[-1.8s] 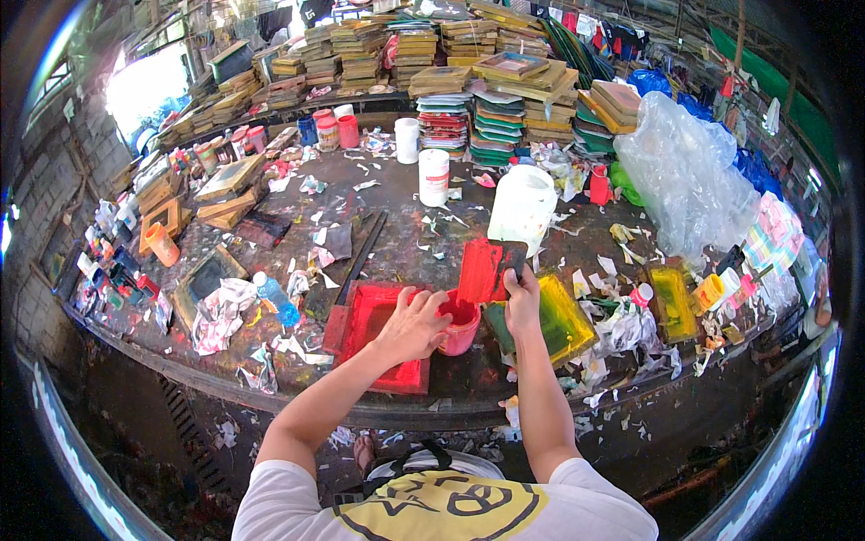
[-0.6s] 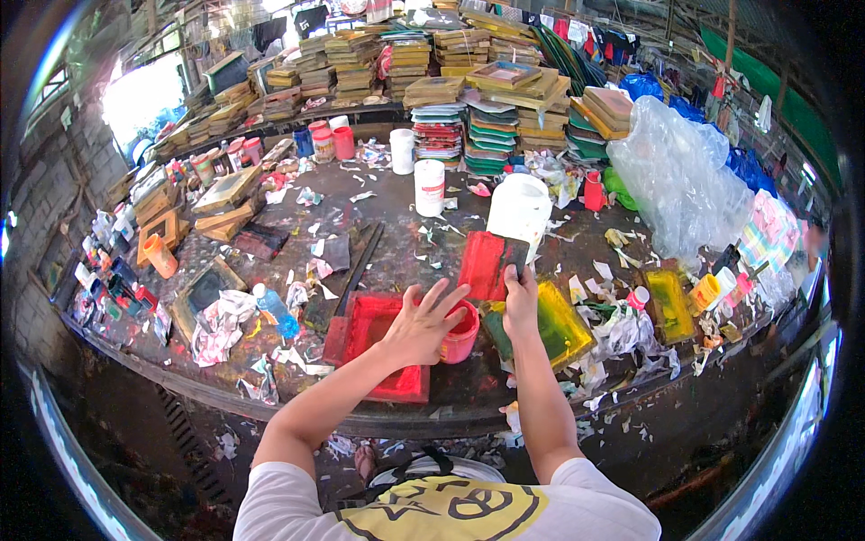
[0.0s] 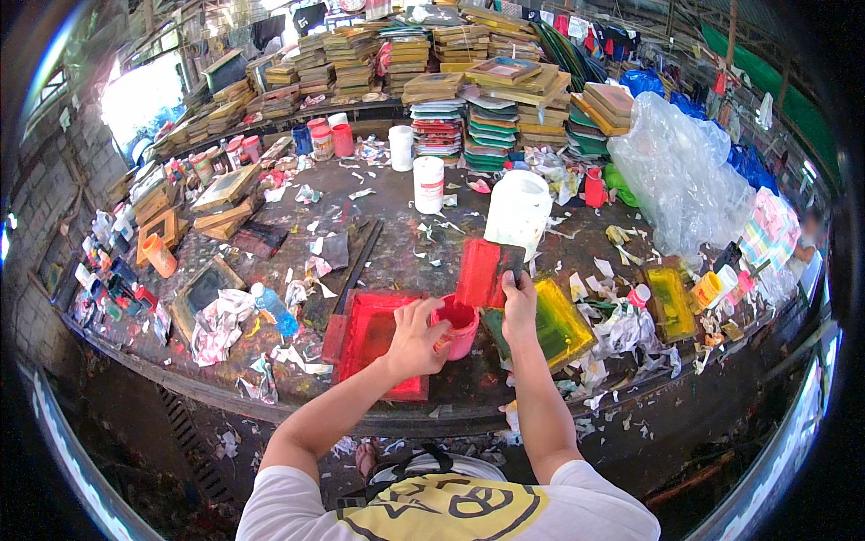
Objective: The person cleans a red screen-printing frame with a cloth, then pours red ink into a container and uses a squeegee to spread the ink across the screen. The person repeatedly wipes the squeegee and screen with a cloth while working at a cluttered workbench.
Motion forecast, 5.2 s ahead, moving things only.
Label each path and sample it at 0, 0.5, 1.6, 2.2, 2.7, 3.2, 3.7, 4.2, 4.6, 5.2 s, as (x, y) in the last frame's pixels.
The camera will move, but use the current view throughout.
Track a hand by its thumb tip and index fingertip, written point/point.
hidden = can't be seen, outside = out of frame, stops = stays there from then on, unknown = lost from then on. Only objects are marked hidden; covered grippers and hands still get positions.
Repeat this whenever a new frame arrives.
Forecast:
left hand: (439, 340)/(450, 324) (425, 283)/(461, 248) (434, 310)/(440, 274) (449, 348)/(456, 307) (439, 320)/(457, 294) (431, 305)/(477, 284) (440, 345)/(456, 320) (440, 288)/(457, 247) (445, 306)/(460, 270) (448, 321)/(461, 286)

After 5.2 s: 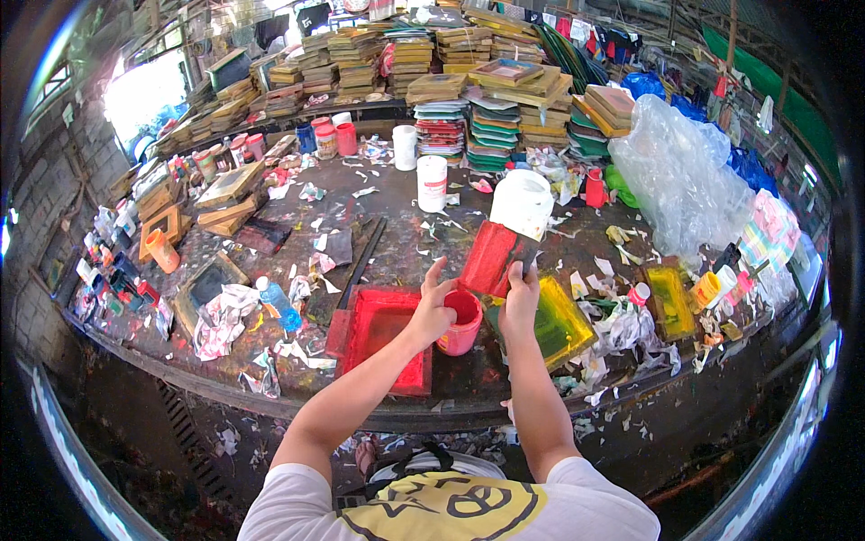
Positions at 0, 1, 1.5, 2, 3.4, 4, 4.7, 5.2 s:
red ink-covered squeegee with dark handle: (499, 261) (511, 268) (514, 269) (511, 269) (393, 304) (391, 345) (389, 333) (471, 261)
left hand: (452, 316)/(465, 281) (450, 336)/(456, 317) (453, 334)/(455, 314) (418, 331)/(423, 314) (341, 344)/(349, 312) (342, 341)/(344, 313) (342, 341)/(344, 306) (388, 282)/(412, 243)
right hand: (516, 260)/(513, 255) (528, 275)/(527, 270) (533, 277)/(530, 276) (529, 274)/(529, 272) (401, 310)/(402, 301) (400, 349)/(403, 337) (395, 339)/(406, 333) (483, 258)/(482, 251)

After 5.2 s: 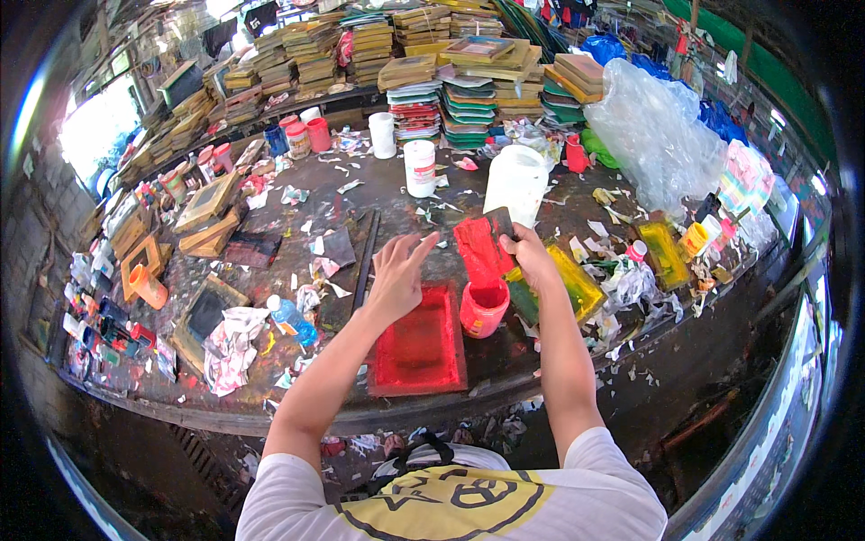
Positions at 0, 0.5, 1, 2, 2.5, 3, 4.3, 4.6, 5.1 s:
red ink-covered squeegee with dark handle: (485, 242) (493, 239) (505, 238) (510, 257) (505, 259) (519, 245) (517, 254) (511, 256) (524, 252)
left hand: (411, 277)/(434, 235) (457, 277)/(495, 248) (463, 325)/(486, 299) (475, 322)/(478, 298) (457, 269)/(493, 231) (460, 317)/(490, 284) (474, 319)/(485, 301) (480, 273)/(479, 225) (471, 330)/(482, 304)
right hand: (498, 238)/(493, 231) (507, 235)/(500, 224) (518, 234)/(514, 227) (520, 252)/(516, 242) (516, 254)/(512, 242) (529, 241)/(526, 230) (529, 252)/(527, 242) (522, 253)/(521, 245) (535, 249)/(534, 244)

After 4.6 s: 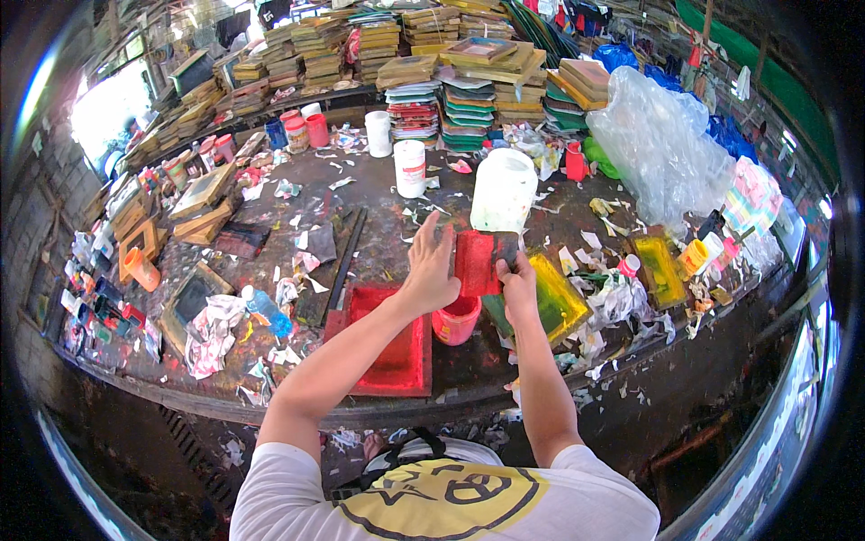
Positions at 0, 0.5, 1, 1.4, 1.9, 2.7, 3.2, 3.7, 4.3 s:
red ink-covered squeegee with dark handle: (485, 262) (498, 259) (489, 266) (486, 274) (500, 254) (506, 257) (502, 257) (486, 268) (512, 254)
left hand: (450, 278)/(450, 228) (439, 336)/(452, 310) (436, 291)/(457, 246) (433, 285)/(458, 244) (450, 317)/(465, 286) (449, 328)/(450, 307) (441, 325)/(449, 310) (443, 277)/(482, 257) (433, 325)/(445, 309)
right hand: (497, 259)/(497, 251) (510, 257)/(510, 251) (499, 266)/(501, 252) (498, 274)/(501, 261) (511, 254)/(514, 237) (519, 258)/(519, 254) (516, 257)/(516, 252) (499, 263)/(497, 256) (529, 257)/(522, 253)

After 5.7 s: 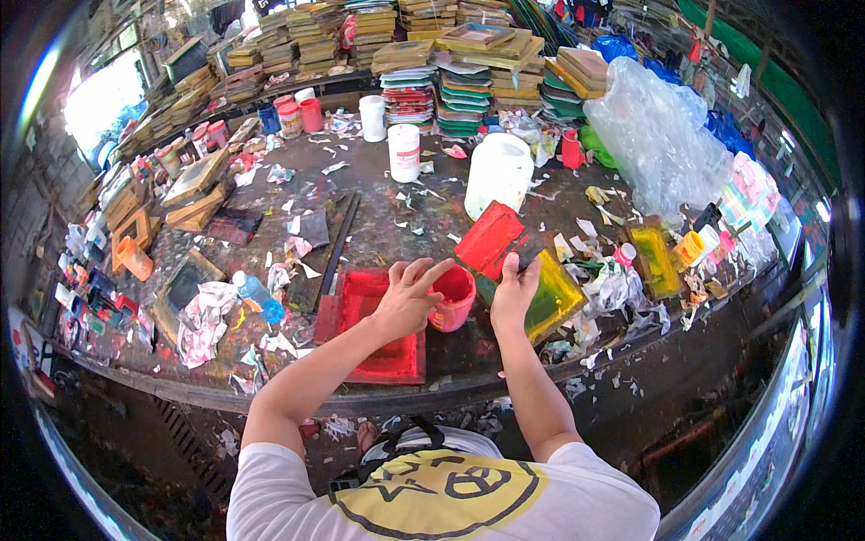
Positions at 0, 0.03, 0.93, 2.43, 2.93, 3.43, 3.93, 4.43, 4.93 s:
red ink-covered squeegee with dark handle: (497, 243) (498, 244) (503, 245) (450, 334) (505, 355) (515, 350) (509, 346) (497, 336) (499, 334)
left hand: (426, 311)/(436, 300) (427, 310)/(436, 299) (435, 305)/(436, 278) (369, 290)/(373, 280) (405, 267)/(399, 270) (411, 293)/(407, 293) (406, 317)/(404, 318) (411, 361)/(407, 363) (401, 372)/(398, 362)
right hand: (512, 254)/(515, 247) (512, 254)/(515, 248) (518, 253)/(521, 247) (459, 344)/(470, 335) (511, 367)/(519, 365) (524, 361)/(530, 357) (519, 356)/(525, 350) (508, 346)/(512, 339) (511, 341)/(515, 336)

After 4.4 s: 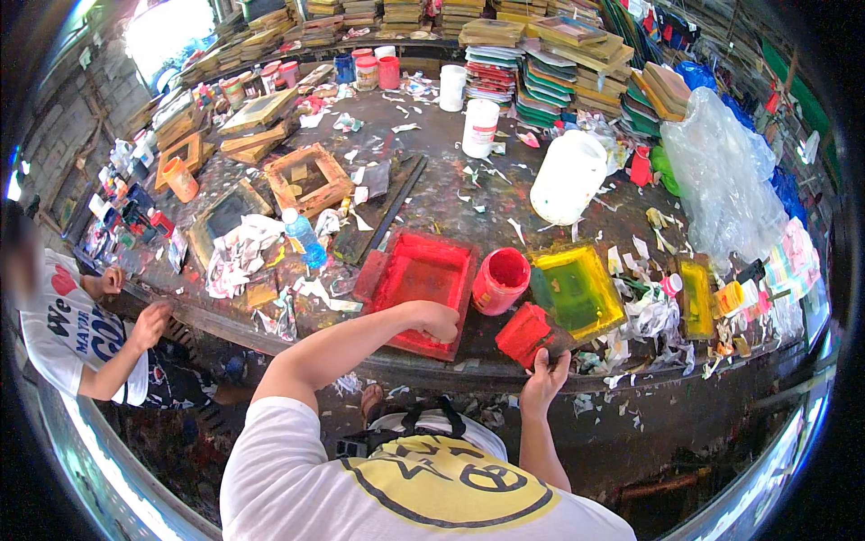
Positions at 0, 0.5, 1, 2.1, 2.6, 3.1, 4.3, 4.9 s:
red ink-covered squeegee with dark handle: (534, 337) (537, 335) (548, 335) (556, 339) (560, 314) (546, 300) (540, 310) (533, 313)
left hand: (443, 341)/(438, 341) (431, 350)/(431, 339) (472, 292)/(505, 255) (484, 277)/(492, 252) (493, 285)/(506, 274) (492, 292)/(533, 261) (382, 255)/(397, 254) (374, 319)/(376, 312)
right hand: (543, 350)/(548, 344) (547, 345)/(551, 341) (559, 346)/(563, 343) (565, 349)/(569, 346) (572, 323)/(574, 316) (557, 309)/(566, 301) (555, 316)/(558, 313) (548, 318)/(553, 312)

